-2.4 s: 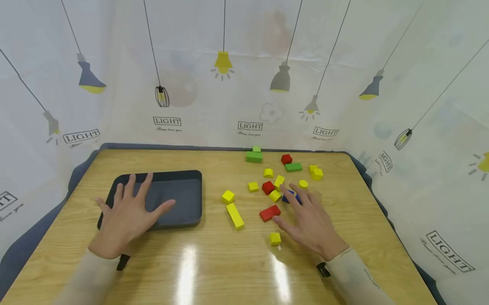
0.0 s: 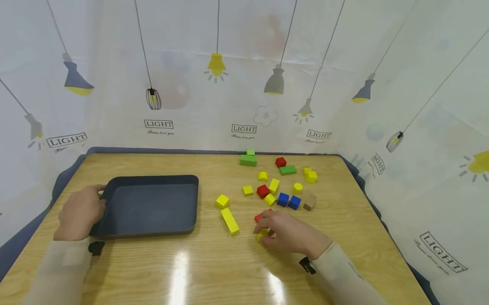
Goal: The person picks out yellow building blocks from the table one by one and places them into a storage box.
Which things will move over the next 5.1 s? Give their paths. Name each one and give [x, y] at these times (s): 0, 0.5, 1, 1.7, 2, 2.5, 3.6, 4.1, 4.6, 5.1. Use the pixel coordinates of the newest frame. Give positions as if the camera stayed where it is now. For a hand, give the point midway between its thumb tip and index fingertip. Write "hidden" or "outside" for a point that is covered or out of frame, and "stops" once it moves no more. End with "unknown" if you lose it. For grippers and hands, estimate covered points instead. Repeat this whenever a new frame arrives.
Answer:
yellow cube block: [262, 235] [226, 214] [178, 224] [162, 223] stops
right hand: [257, 232] [223, 216] [179, 222] [163, 220] [170, 217] [201, 200] [283, 172] [300, 171] [303, 174] [305, 178]

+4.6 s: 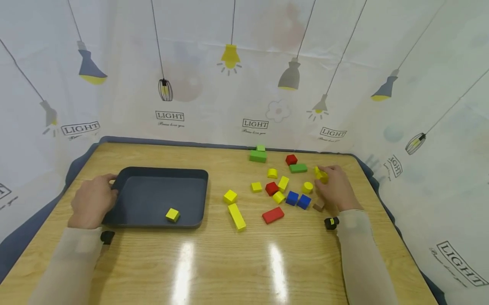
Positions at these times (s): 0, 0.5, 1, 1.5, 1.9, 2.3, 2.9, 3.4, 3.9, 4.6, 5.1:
yellow cube block: [323, 177] [323, 179] [323, 179] [322, 177] [319, 173] [300, 172] [257, 176] [218, 179] [195, 183] [191, 184] [191, 184]
right hand: [314, 173] [315, 177] [315, 178] [315, 175] [310, 171] [292, 170] [252, 176] [215, 179] [196, 182] [198, 180] [213, 175]

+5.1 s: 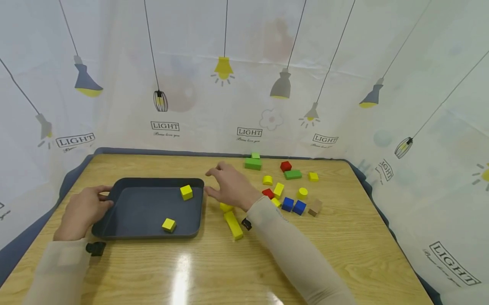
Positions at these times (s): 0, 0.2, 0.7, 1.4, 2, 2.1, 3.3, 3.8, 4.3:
flat yellow square block: [313, 176] [313, 176] [313, 176] [313, 176] [313, 176] [313, 176] [310, 178] [308, 176] [297, 175]
right hand: [208, 182] [219, 181] [247, 175] [280, 170] [297, 169] [298, 169] [304, 178] [302, 175] [290, 173]

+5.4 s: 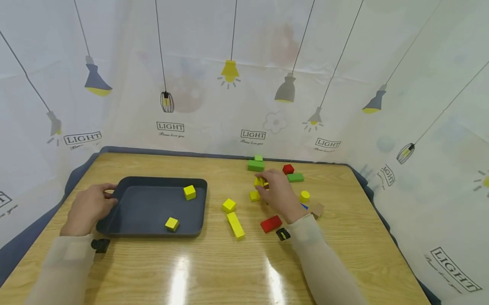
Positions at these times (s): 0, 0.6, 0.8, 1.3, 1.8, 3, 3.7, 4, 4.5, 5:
flat yellow square block: [259, 182] [215, 192] [201, 199] [185, 215] stops
right hand: [255, 181] [214, 191] [200, 198] [186, 212] [189, 208] [237, 183] [261, 178] [265, 178] stops

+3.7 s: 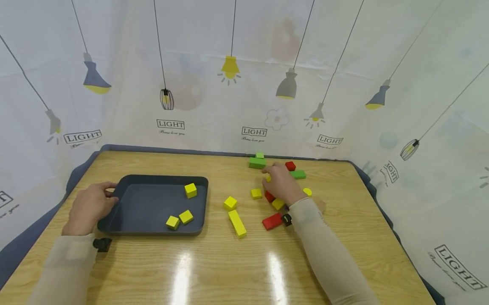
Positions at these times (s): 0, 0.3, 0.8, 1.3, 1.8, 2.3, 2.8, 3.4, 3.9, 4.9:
yellow half-round block: [268, 179] [271, 178] [270, 180] [269, 180] [265, 180] [257, 179] [240, 182] [210, 191] [191, 203] [197, 205]
right hand: [262, 176] [266, 176] [267, 178] [267, 179] [263, 178] [256, 178] [238, 182] [211, 190] [193, 200] [198, 200]

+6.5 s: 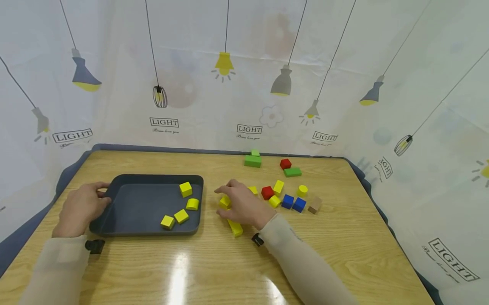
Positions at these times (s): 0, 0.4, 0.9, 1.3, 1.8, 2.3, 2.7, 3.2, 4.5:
yellow cube block: [225, 202] [224, 201] [224, 199] [224, 199] [221, 198] [210, 199] [193, 208] [185, 220] [188, 219]
right hand: [218, 200] [221, 200] [222, 199] [222, 199] [219, 198] [207, 200] [192, 209] [185, 220] [213, 203]

